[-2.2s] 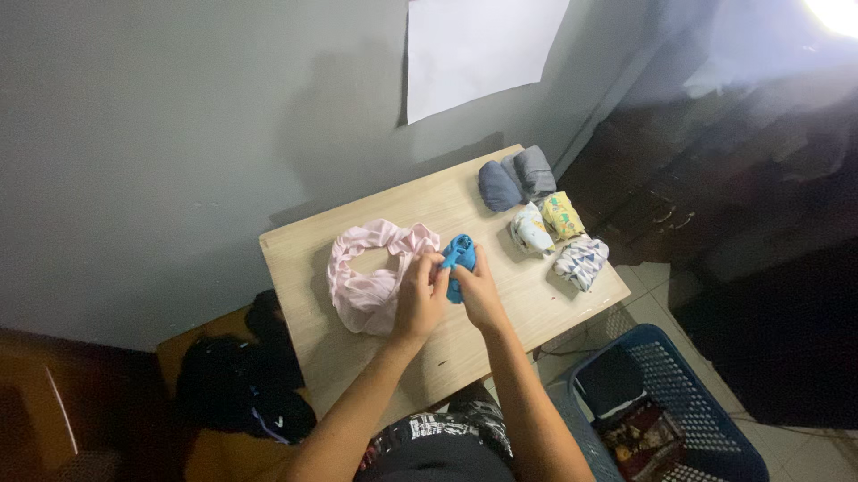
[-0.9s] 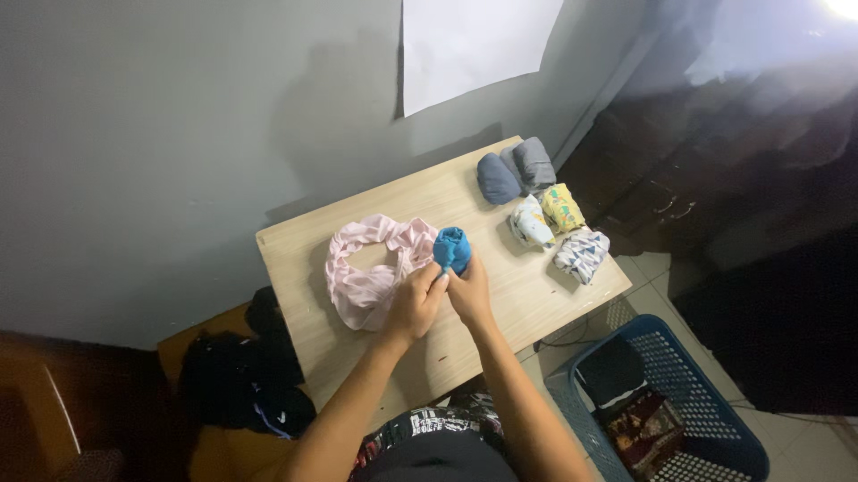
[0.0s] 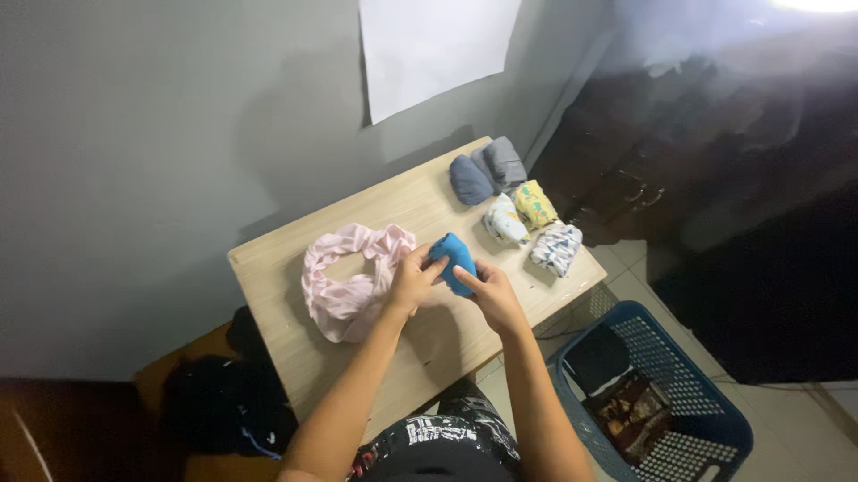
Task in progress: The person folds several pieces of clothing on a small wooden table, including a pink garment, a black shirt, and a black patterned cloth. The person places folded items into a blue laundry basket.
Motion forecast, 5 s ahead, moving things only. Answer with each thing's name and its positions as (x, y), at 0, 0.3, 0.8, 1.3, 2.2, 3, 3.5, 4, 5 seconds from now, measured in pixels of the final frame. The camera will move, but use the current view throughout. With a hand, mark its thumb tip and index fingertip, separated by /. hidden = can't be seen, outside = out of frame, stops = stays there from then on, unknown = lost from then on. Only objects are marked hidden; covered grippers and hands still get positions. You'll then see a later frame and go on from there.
bright blue rolled garment: (454, 262) (471, 257) (473, 174) (491, 168) stops
light pink underwear: (347, 289) (347, 289) (347, 289) (347, 289) (411, 210) (432, 262) (420, 255) (431, 217) (452, 252)
left hand: (448, 259)/(451, 249) (458, 252)/(455, 251) (450, 181)/(449, 182) (454, 172)/(437, 166) (310, 204)/(314, 196) (375, 257)/(369, 255) (413, 236)/(412, 206) (381, 176)/(382, 131) (402, 235)/(398, 247)
right hand: (458, 270)/(453, 263) (465, 266)/(472, 271) (472, 261)/(463, 253) (466, 257)/(457, 253) (498, 208)/(502, 204) (464, 245)/(468, 248) (439, 246)/(428, 243) (465, 206)/(458, 181) (527, 200)/(509, 198)

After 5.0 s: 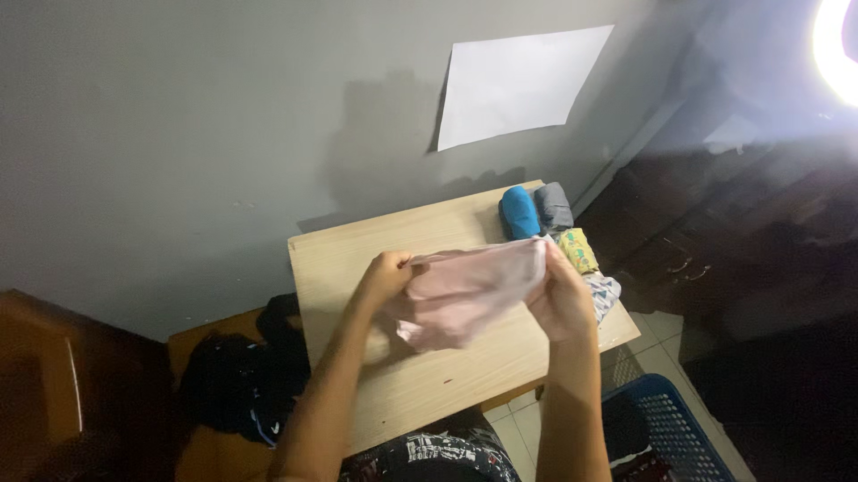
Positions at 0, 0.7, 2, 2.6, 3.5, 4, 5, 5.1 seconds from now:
light pink underwear: (469, 288) (447, 272) (441, 315) (456, 313) (513, 320) (520, 293) (521, 336) (528, 345)
left hand: (423, 262)/(417, 273) (355, 242)/(353, 235) (365, 234)/(370, 230) (280, 273)/(286, 277) (469, 285)/(474, 276) (370, 255)/(362, 251) (350, 282)/(349, 290) (374, 287)/(375, 281)
right hand: (549, 247)/(532, 242) (559, 266)/(544, 262) (530, 318)/(521, 319) (659, 303)/(640, 324) (650, 266)/(621, 285) (714, 305)/(673, 331) (728, 360)/(701, 355) (732, 364)/(707, 357)

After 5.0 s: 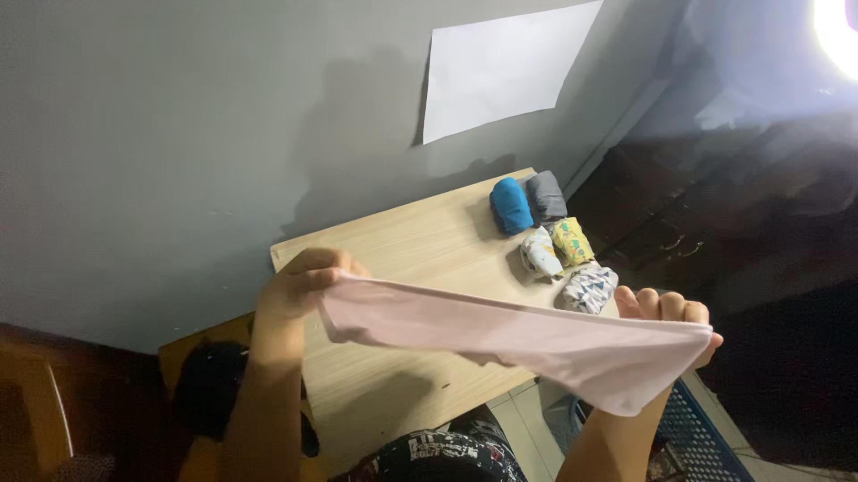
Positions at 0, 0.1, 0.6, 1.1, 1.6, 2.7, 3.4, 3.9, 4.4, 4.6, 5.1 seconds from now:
light pink underwear: (516, 337) (523, 345) (525, 337) (450, 311) (444, 265) (443, 253) (448, 259) (446, 278) (432, 309) (429, 308) (460, 305)
left hand: (338, 290)/(337, 298) (363, 292)/(364, 286) (336, 292)/(334, 297) (336, 232)/(334, 233) (340, 288)/(355, 283) (439, 286)/(452, 260) (453, 269)/(454, 260) (411, 237)/(408, 233) (397, 242)/(400, 247) (394, 247)/(397, 247) (440, 275)/(432, 248)
right hand: (721, 345)/(695, 341) (725, 349)/(701, 344) (730, 349)/(695, 354) (585, 285)/(585, 281) (546, 322)/(538, 314) (451, 289)/(457, 267) (458, 284)/(480, 246) (507, 293)/(501, 293) (501, 257)/(493, 259) (460, 277)/(450, 272) (469, 269)/(451, 261)

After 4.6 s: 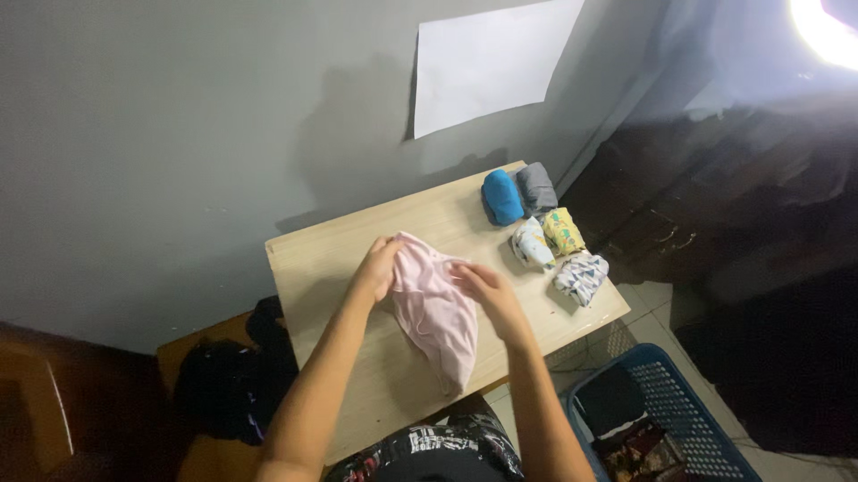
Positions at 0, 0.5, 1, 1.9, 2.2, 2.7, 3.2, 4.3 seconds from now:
light pink underwear: (436, 303) (465, 300) (481, 291) (452, 277) (448, 292) (463, 276) (444, 252) (473, 265)
left hand: (402, 242)/(405, 241) (445, 269)/(438, 242) (447, 292)/(435, 271) (443, 254)/(446, 248) (460, 257)/(465, 253) (451, 236)/(438, 227) (424, 240)/(428, 241) (438, 263)/(458, 265)
right hand: (466, 271)/(457, 267) (474, 263)/(457, 255) (528, 270)/(508, 262) (490, 258)/(499, 221) (470, 262)/(465, 229) (497, 252)/(480, 227) (448, 289)/(435, 286) (472, 270)/(473, 244)

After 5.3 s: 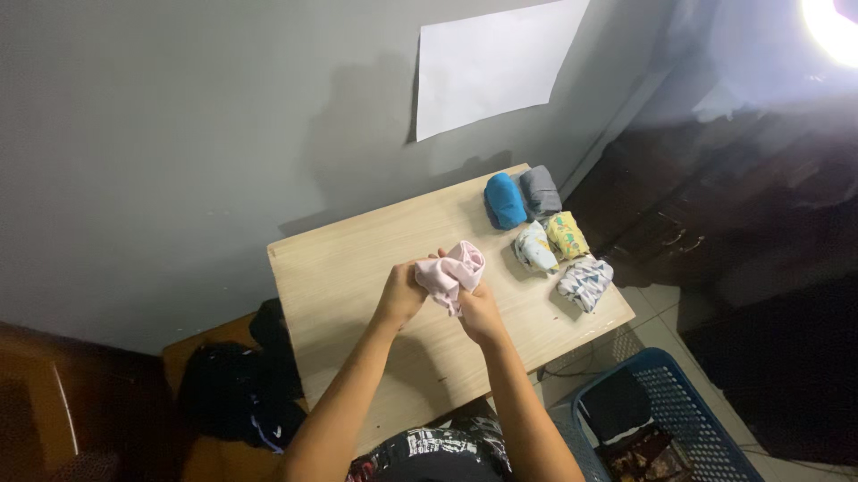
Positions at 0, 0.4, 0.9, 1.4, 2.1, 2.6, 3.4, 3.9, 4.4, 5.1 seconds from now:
light pink underwear: (450, 273) (456, 265) (455, 267) (450, 271) (447, 264) (463, 279) (451, 243) (463, 235) stops
left hand: (437, 272)/(443, 270) (448, 278)/(445, 276) (454, 283)/(452, 279) (437, 276)/(433, 278) (436, 269)/(437, 264) (463, 276)/(463, 278) (446, 241)/(434, 247) (402, 243)/(407, 242) (329, 277)/(356, 269) (161, 428)/(212, 394)
right hand: (447, 283)/(441, 257) (449, 277)/(451, 254) (443, 279)/(442, 271) (444, 288)/(438, 271) (467, 271)/(465, 257) (465, 277)/(466, 274) (469, 272)/(466, 261) (466, 282)/(466, 267) (472, 291)/(471, 274) (399, 358)/(399, 335)

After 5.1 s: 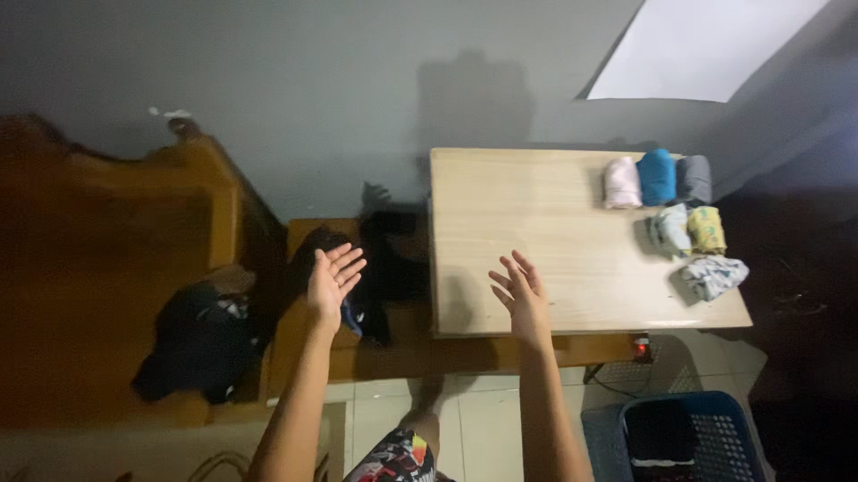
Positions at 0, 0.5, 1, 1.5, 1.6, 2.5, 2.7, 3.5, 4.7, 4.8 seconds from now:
bundle of black clothes: (359, 278) (359, 278) (359, 278) (359, 278) (360, 268) (365, 297) (355, 289) (304, 214) (468, 249) (473, 244)
left hand: (317, 250)/(350, 244) (285, 241)/(323, 234) (273, 218)/(310, 225) (364, 288)/(367, 282) (369, 302)/(369, 291) (357, 319)/(348, 319) (354, 281)/(357, 284) (331, 138)/(348, 140) (483, 222)/(481, 202) (485, 204)/(477, 187)
right hand: (515, 266)/(514, 252) (476, 251)/(473, 236) (443, 285)/(447, 276) (445, 343)/(439, 337) (440, 341)/(434, 336) (404, 328)/(421, 319) (421, 323)/(420, 316) (461, 272)/(449, 250) (557, 275)/(554, 271) (563, 272)/(560, 267)

